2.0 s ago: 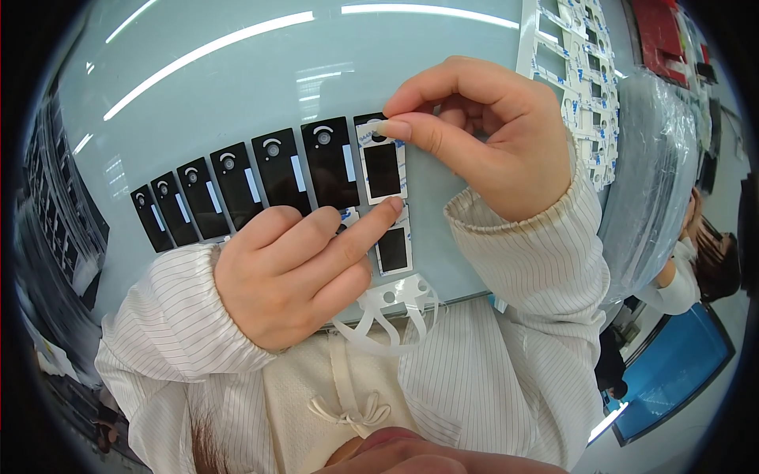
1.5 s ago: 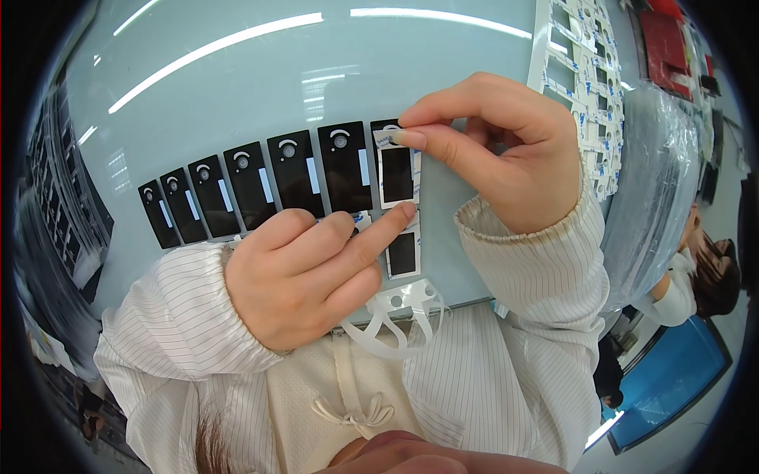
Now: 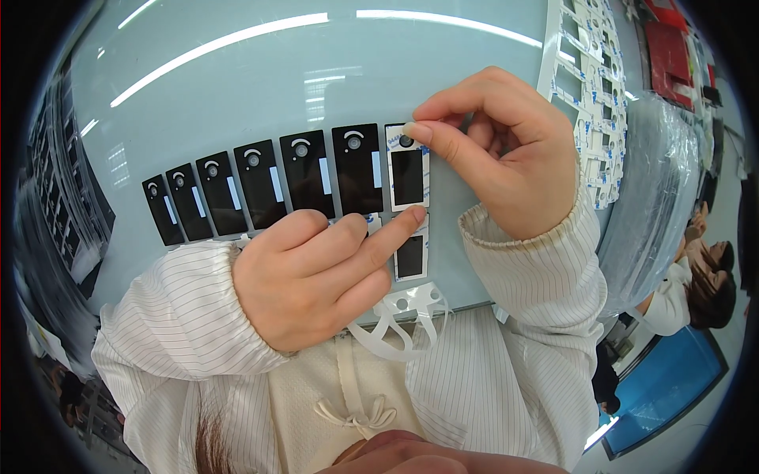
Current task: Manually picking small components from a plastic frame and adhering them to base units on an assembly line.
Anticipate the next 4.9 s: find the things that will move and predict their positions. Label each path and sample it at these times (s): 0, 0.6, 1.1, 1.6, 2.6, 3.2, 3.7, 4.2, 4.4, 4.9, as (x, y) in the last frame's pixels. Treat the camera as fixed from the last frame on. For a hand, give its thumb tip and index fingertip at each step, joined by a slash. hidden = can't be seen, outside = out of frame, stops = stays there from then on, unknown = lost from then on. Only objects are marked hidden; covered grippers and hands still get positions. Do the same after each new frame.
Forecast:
empty translucent backing strip: (400, 320) (399, 321) (400, 321) (398, 321) (397, 323) (401, 332) (474, 327) (569, 292) hidden hidden
backing strip of white adhesive frames: (568, 69) (568, 69) (568, 69) (568, 69) (568, 69) (568, 69) (568, 69) (568, 69) (568, 69) (589, 80)
left hand: (351, 269)/(345, 270) (352, 270)/(346, 271) (351, 269)/(345, 271) (349, 268)/(343, 269) (344, 273)/(341, 264) (345, 291)/(352, 282) (354, 368)/(353, 346) (171, 259)/(168, 252) (175, 245)/(174, 239) (189, 270)/(184, 266)
right hand: (424, 129)/(429, 118) (422, 128)/(429, 121) (427, 123)/(431, 92) (435, 154)/(437, 102) (408, 160)/(415, 139) (447, 193)/(453, 163) (485, 345)/(484, 336) (585, 309)/(600, 310) (640, 321)/(659, 333) (527, 163)/(535, 141)

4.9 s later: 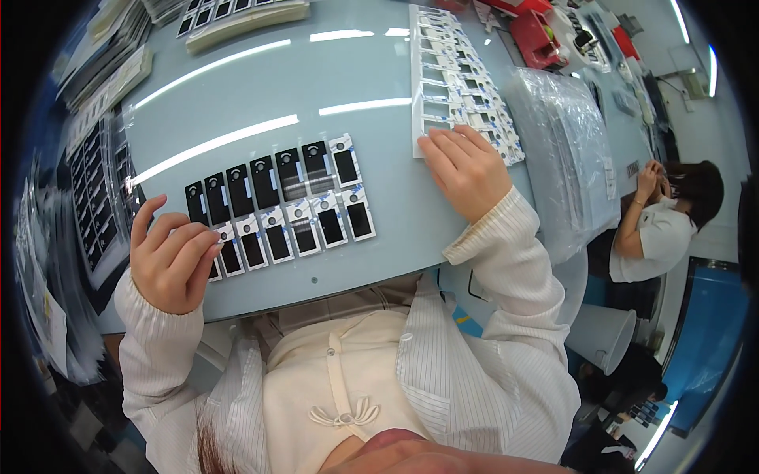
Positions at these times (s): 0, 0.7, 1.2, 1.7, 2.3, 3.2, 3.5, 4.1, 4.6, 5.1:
backing strip of white adhesive frames: (434, 81) (460, 96) (216, 321) (218, 299) (242, 287) (242, 294) (256, 311) (241, 284) (242, 248) (261, 254)
white adhesive frame with blue print: hidden hidden hidden (258, 296) (287, 282) (288, 296) (298, 318) (289, 275) (294, 234) (351, 184)
left hand: (210, 243)/(208, 235) (184, 242)/(183, 230) (208, 355)/(185, 296) (223, 277)/(221, 271) (257, 277)/(253, 267) (257, 289)/(256, 281) (259, 312)/(253, 299) (256, 272)/(254, 265) (237, 240)/(228, 243) (261, 247)/(243, 257)
right hand: (436, 159)/(429, 138) (501, 150)/(504, 125) (298, 351)/(284, 351) (304, 306)/(273, 308) (307, 267)/(302, 257) (300, 288)/(293, 289) (287, 303)/(283, 309) (307, 260)/(294, 242) (334, 240)/(309, 232) (357, 189)/(354, 160)

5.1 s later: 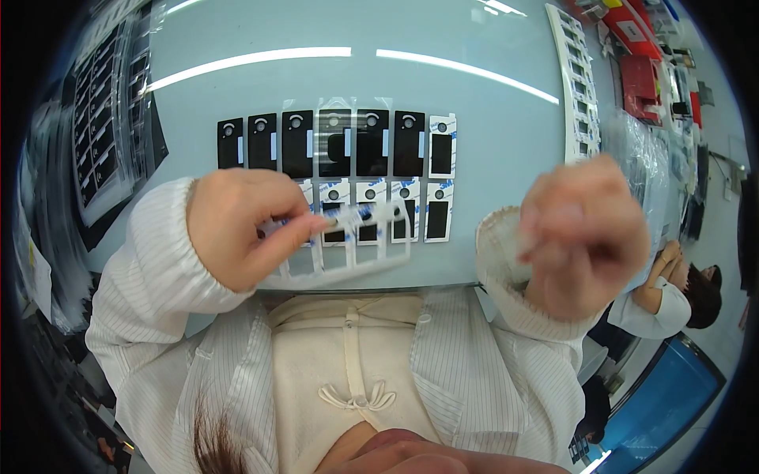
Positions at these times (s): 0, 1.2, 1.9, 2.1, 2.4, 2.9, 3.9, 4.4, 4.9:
backing strip of white adhesive frames: (320, 243) (375, 261) (374, 261) (375, 262) (376, 260) (373, 257) stops
white adhesive frame with blue print: (519, 246) (406, 154) (405, 155) (406, 153) (406, 149) stops
left hand: (315, 227)/(287, 231) (347, 257)/(331, 232) (345, 258)/(329, 240) (345, 260)/(327, 240) (351, 256)/(323, 238) (360, 250)/(328, 230) (359, 249)/(337, 222) stops
right hand: (520, 251)/(539, 223) (421, 131)/(420, 120) (420, 131)/(419, 120) (423, 130)/(420, 120) (421, 129)/(419, 119) (421, 129)/(422, 120) (424, 133)/(420, 119) (419, 130)/(418, 117) (419, 119)/(421, 112)

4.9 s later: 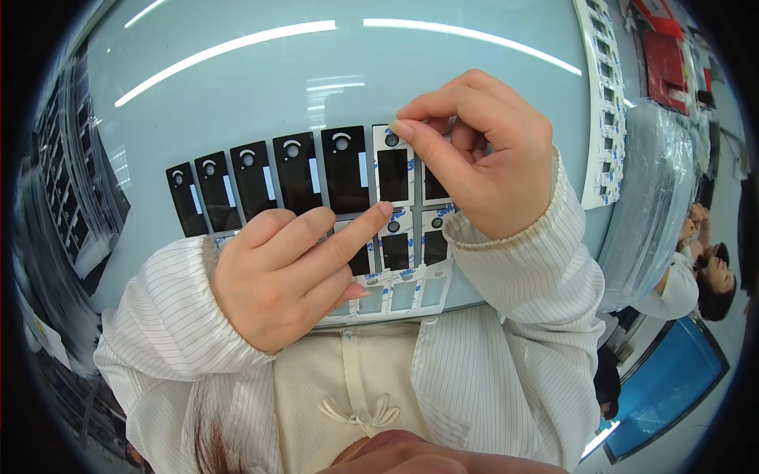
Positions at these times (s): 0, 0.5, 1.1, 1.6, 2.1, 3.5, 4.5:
backing strip of white adhesive frames: (362, 297) (363, 301) (363, 311) (316, 297) (302, 307) (289, 274) (281, 289)
white adhesive frame with blue print: hidden hidden hidden (366, 292) (358, 307) (291, 245) (365, 297)
left hand: (343, 291)/(324, 261) (347, 293)/(323, 265) (332, 304)/(302, 292) (280, 278)/(268, 272) (272, 279)/(263, 277) (236, 231)/(226, 231) (242, 219)/(223, 227)
right hand: (409, 128)/(411, 120) (412, 129)/(413, 123) (438, 121)/(442, 92) (400, 258)/(389, 246) (372, 276)/(359, 268) (324, 257)/(330, 236) (397, 322)/(386, 336)

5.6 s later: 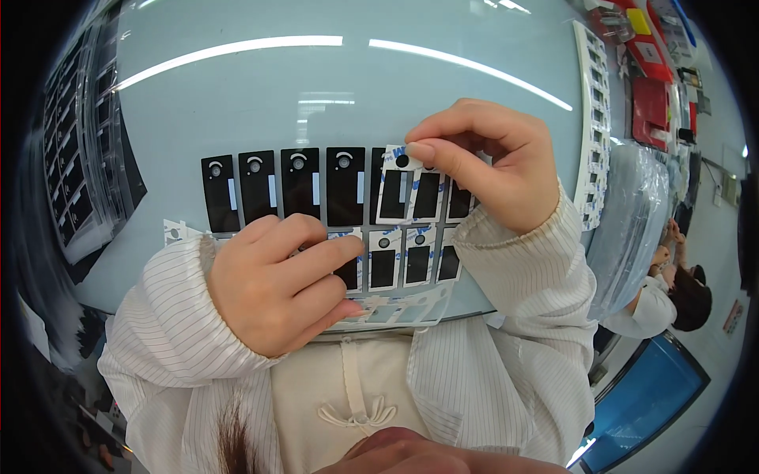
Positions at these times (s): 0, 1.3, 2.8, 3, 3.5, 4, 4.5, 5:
white adhesive frame with blue print: (397, 186) (386, 196) (383, 192) stops
left hand: (337, 306)/(321, 291) (327, 303)/(307, 286) (340, 299)/(303, 285) (343, 300)/(304, 283) (353, 297)/(326, 273) (357, 296)/(318, 286) (359, 295)/(316, 287) (351, 295)/(342, 260)

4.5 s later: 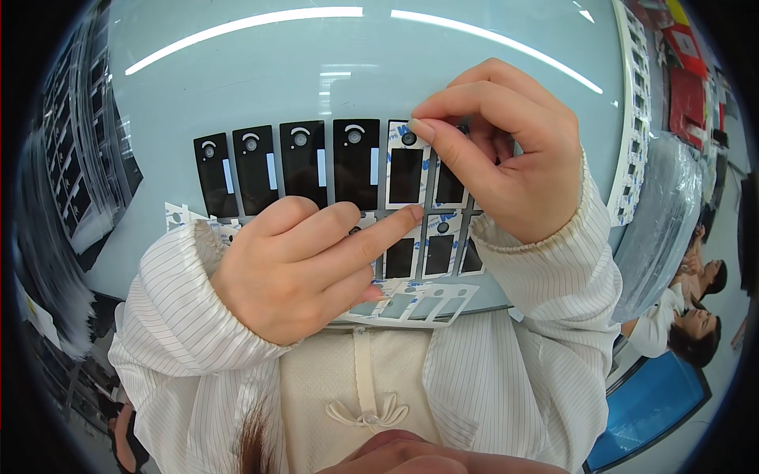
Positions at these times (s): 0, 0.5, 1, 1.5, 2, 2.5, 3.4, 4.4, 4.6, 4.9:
backing strip of white adhesive frames: (385, 305) (387, 305) (379, 294) (344, 263) (342, 298) (320, 293) (340, 313) (345, 304) stops
white adhesive frame with blue print: hidden hidden hidden hidden (391, 303) (398, 274) (399, 176) (360, 170) stops
left hand: (373, 286)/(326, 276) (364, 286)/(355, 247) (345, 282)/(320, 273) (321, 250)/(301, 246) (325, 267)/(327, 261) (316, 265)/(314, 262) (313, 304)/(284, 295) (302, 296)/(277, 282) stops
right hand: (431, 125)/(428, 116) (431, 121)/(428, 113) (469, 111)/(468, 73) (458, 221)/(444, 207) (398, 281)/(378, 269) (437, 259)/(423, 228) (435, 124)/(428, 108) (384, 131)/(385, 121) stops

